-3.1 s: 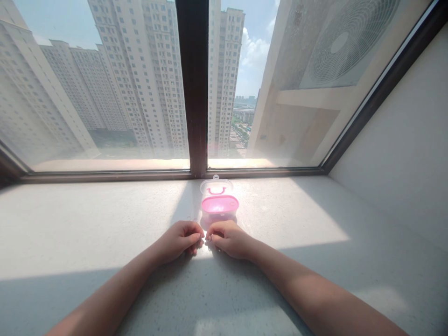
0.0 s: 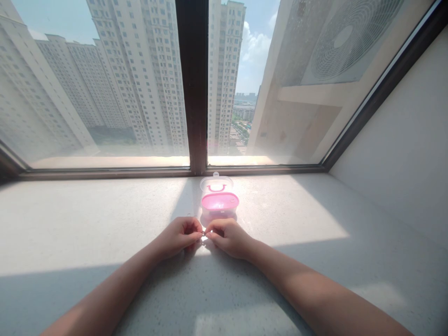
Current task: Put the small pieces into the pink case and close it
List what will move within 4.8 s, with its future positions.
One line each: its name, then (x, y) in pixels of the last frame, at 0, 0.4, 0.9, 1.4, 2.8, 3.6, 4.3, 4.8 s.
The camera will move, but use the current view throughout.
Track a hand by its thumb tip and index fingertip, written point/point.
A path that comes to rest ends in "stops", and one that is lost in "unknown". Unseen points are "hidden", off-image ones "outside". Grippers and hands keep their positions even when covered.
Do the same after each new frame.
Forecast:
small dark ring-shaped piece: (204, 234) (204, 235) (235, 194) (233, 203) stops
left hand: (204, 235)/(200, 238) (204, 237)/(201, 239) (203, 238)/(202, 235) (203, 239)/(202, 236) (197, 225)/(193, 229) (194, 222)/(190, 227) (191, 219)/(196, 215) (192, 221)/(193, 223)
right hand: (210, 235)/(206, 239) (208, 240)/(208, 241) (238, 195)/(240, 199) (236, 205)/(236, 207) (238, 203)/(233, 205) (238, 202)/(230, 203) (205, 259)/(197, 238) (207, 251)/(206, 251)

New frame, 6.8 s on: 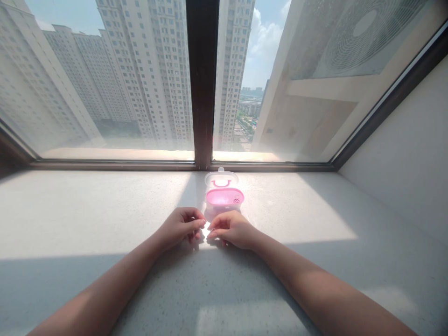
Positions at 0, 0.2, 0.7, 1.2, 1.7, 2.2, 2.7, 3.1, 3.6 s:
left hand: (207, 222)/(203, 227) (210, 232)/(206, 236) (210, 229)/(206, 233) (210, 228)/(205, 238) (209, 233)/(207, 238) (210, 231)/(207, 238) (210, 233)/(206, 239) (212, 236)/(207, 244) (212, 235)/(207, 244)
right hand: (209, 237)/(210, 233) (208, 237)/(212, 236) (209, 237)/(213, 240) (208, 234)/(215, 241) stops

